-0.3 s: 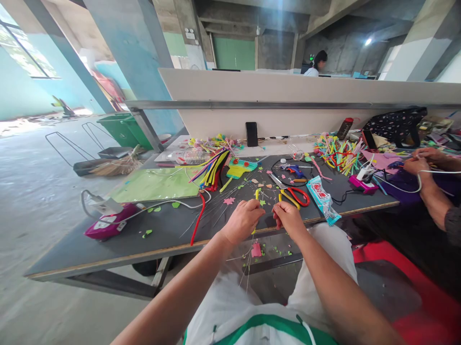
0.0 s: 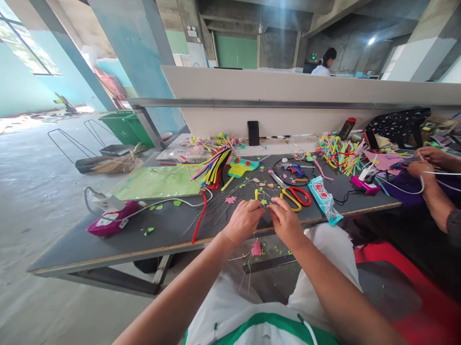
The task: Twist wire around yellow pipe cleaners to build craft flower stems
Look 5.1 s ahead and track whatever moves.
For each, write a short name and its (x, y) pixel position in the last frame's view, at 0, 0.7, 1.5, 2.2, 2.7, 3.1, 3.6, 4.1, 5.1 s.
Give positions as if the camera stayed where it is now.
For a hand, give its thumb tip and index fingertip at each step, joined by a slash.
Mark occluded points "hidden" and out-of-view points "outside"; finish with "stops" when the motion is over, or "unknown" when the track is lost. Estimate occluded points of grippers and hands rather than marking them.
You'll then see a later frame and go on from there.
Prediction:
yellow pipe cleaner stem with thin wire: (256, 197) (254, 211) (257, 209) (257, 209) (252, 213) (248, 215) (233, 211) (236, 209) (237, 210)
left hand: (263, 215)/(265, 215) (252, 221)/(257, 218) (257, 235)/(260, 228) (256, 236)/(258, 228) (258, 229)/(256, 235) (259, 229)/(257, 232) (251, 217)/(246, 222) (250, 213)/(249, 212) (254, 214)/(256, 212)
right hand: (274, 212)/(267, 207) (271, 217)/(263, 216) (269, 217)/(265, 218) (269, 216)/(264, 217) (271, 220)/(261, 219) (267, 223)/(258, 221) (259, 226)/(257, 226) (259, 227)/(257, 230) (258, 230)/(259, 230)

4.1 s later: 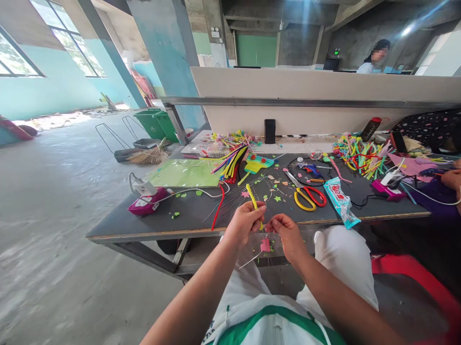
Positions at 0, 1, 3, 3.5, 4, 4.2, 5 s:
yellow pipe cleaner stem with thin wire: (254, 201) (254, 202) (248, 239) (239, 239) (242, 234) (242, 230) (278, 201)
right hand: (274, 220)/(272, 223) (273, 223)/(274, 223) (261, 242)/(259, 252) (259, 246)/(258, 258) (261, 242)/(260, 253) (263, 238)/(261, 250) (286, 223)/(283, 227)

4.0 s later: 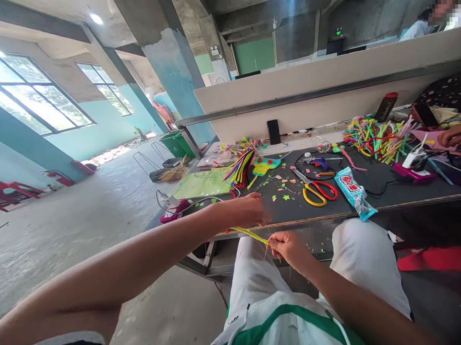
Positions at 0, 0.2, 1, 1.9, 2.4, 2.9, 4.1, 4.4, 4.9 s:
yellow pipe cleaner stem with thin wire: (250, 234) (249, 230) (279, 200) (279, 200) (276, 200) (277, 199) (264, 204) (273, 201) (288, 191)
left hand: (264, 218)/(268, 221) (262, 203)/(274, 204) (237, 181)/(236, 169) (275, 216)/(268, 221) (274, 217)/(270, 222) (284, 221)/(282, 213) (276, 221)/(279, 221) (278, 219)/(281, 210) (294, 235)/(294, 234)
right hand: (268, 240)/(268, 251) (269, 237)/(269, 248) (288, 220)/(286, 224) (285, 219)/(281, 222) (286, 217)/(281, 218) (287, 216)/(284, 224) (277, 225)/(278, 237) (283, 220)/(280, 228) (294, 212)/(289, 215)

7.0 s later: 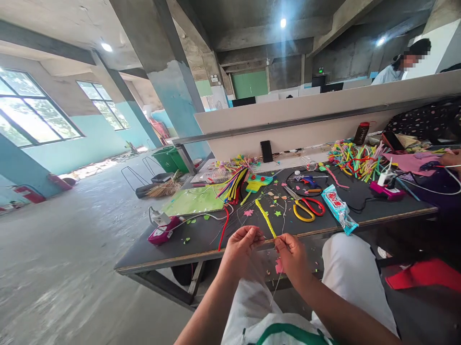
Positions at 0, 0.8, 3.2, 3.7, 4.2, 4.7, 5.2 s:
left hand: (254, 230)/(258, 231) (246, 233)/(250, 230) (263, 251)/(265, 259) (264, 250)/(265, 259) (258, 250)/(261, 260) (256, 249)/(257, 260) (254, 248)/(253, 259)
right hand: (278, 239)/(276, 247) (276, 241)/(273, 249) (267, 250)/(265, 248) (265, 251)/(264, 246) (279, 238)/(277, 238) (279, 237)/(279, 240) (278, 238)/(280, 245)

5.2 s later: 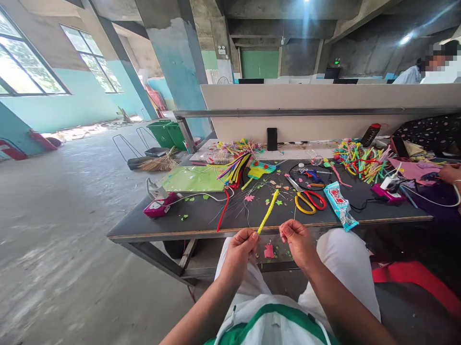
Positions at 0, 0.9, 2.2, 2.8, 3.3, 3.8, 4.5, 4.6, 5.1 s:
yellow pipe cleaner stem with thin wire: (269, 212) (272, 213) (271, 210) (270, 210) (267, 211) (268, 212) (263, 215) (263, 215) (258, 219)
left hand: (258, 233)/(256, 243) (268, 236)/(266, 244) (266, 233)/(269, 240) (251, 226)/(256, 221) (246, 222)/(249, 225) (246, 224)/(245, 230) (233, 223)/(238, 224) (232, 226)/(239, 225) (235, 227)/(236, 228)
right hand: (283, 226)/(284, 233) (299, 218)/(296, 213) (267, 236)/(261, 228) (271, 234)/(265, 238) (270, 235)/(265, 244) (271, 235)/(265, 244) (268, 238)/(262, 245) (267, 239)/(261, 246) (262, 244)/(259, 254)

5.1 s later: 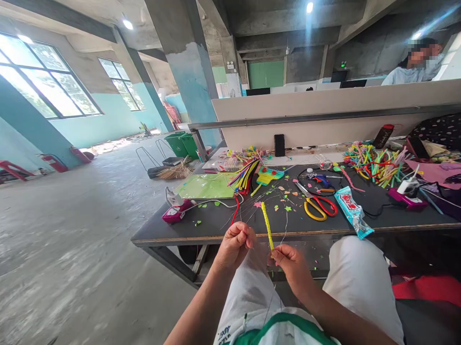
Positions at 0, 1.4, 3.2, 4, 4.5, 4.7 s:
yellow pipe cleaner stem with thin wire: (267, 225) (279, 216) (283, 218) stops
left hand: (245, 233)/(246, 234) (278, 241)/(279, 235) (278, 243)/(278, 252) stops
right hand: (272, 250)/(269, 261) (281, 240)/(274, 242) unknown

